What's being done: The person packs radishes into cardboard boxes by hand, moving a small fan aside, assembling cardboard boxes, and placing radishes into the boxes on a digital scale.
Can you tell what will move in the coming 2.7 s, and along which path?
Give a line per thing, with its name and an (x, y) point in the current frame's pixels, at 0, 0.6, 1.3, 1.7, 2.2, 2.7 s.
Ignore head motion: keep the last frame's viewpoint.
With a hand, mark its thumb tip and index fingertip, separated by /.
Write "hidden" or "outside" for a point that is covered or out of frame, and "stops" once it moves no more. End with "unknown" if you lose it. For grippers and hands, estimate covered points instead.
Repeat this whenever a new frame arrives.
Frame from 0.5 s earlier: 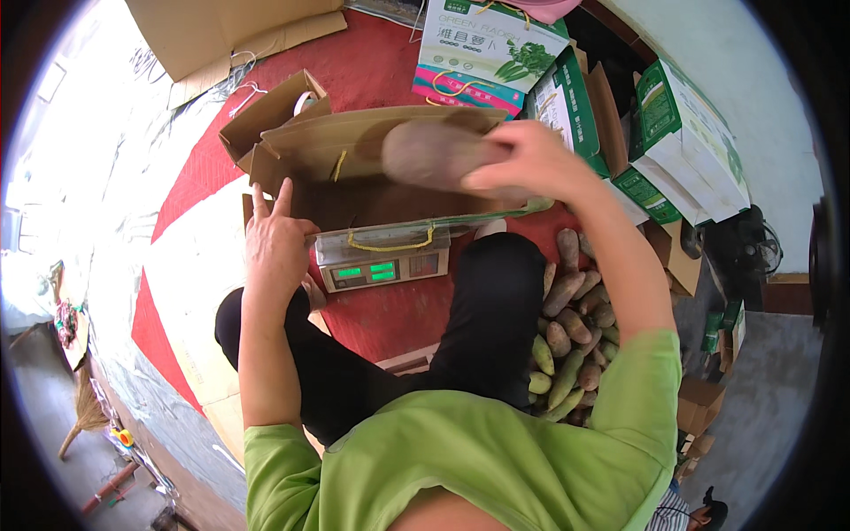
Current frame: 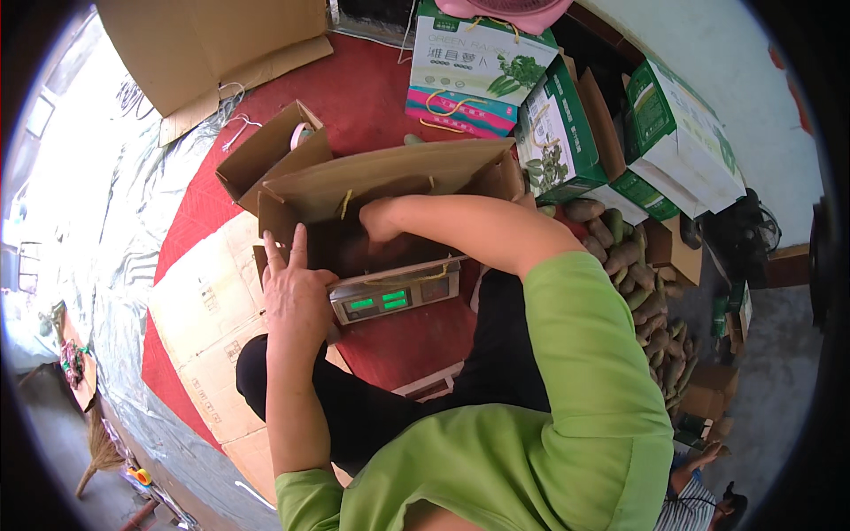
plump brownish radish: (364, 252) hidden hidden hidden (390, 245) (390, 245)
long green radish: (560, 355) (560, 355) (545, 351) (541, 352) (563, 306) (503, 194)
left hand: (324, 286)/(336, 277) (313, 268)/(317, 257) (294, 266)/(290, 259) (309, 274)/(310, 263) (322, 282)/(326, 267) (322, 292)/(336, 274)
right hand: (379, 257)/(384, 237) (554, 206)/(549, 187) (556, 366)/(565, 361) (543, 378)/(560, 366) (574, 325)/(570, 327) (544, 228)/(545, 211)

